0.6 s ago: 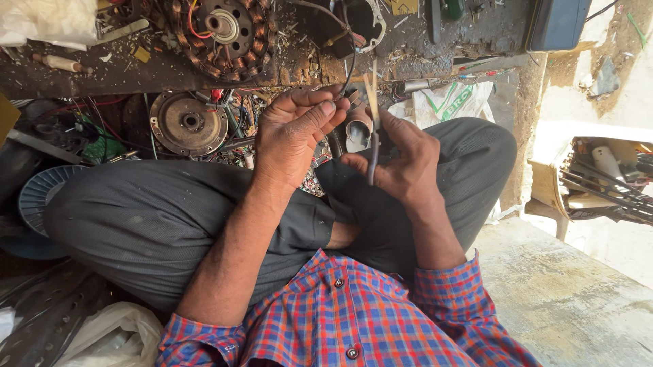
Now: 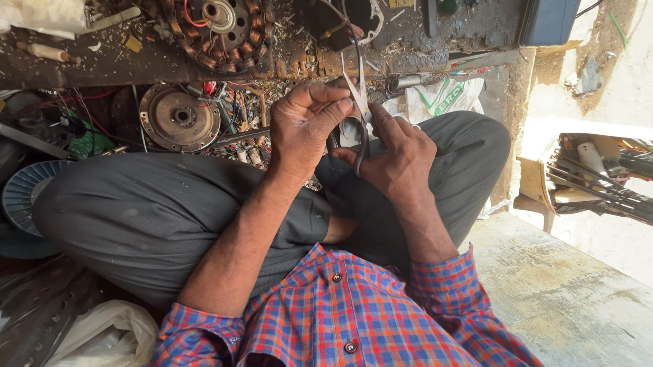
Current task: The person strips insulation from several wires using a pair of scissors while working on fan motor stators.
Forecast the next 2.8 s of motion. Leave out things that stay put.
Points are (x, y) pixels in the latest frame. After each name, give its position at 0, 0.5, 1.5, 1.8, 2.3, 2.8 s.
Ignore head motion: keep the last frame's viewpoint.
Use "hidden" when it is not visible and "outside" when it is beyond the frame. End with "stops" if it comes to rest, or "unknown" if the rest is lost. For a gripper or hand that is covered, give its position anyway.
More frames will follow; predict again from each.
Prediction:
metal scissors with dark handles: (364, 115) (366, 116) (363, 116) (386, 118) (366, 122) (371, 119)

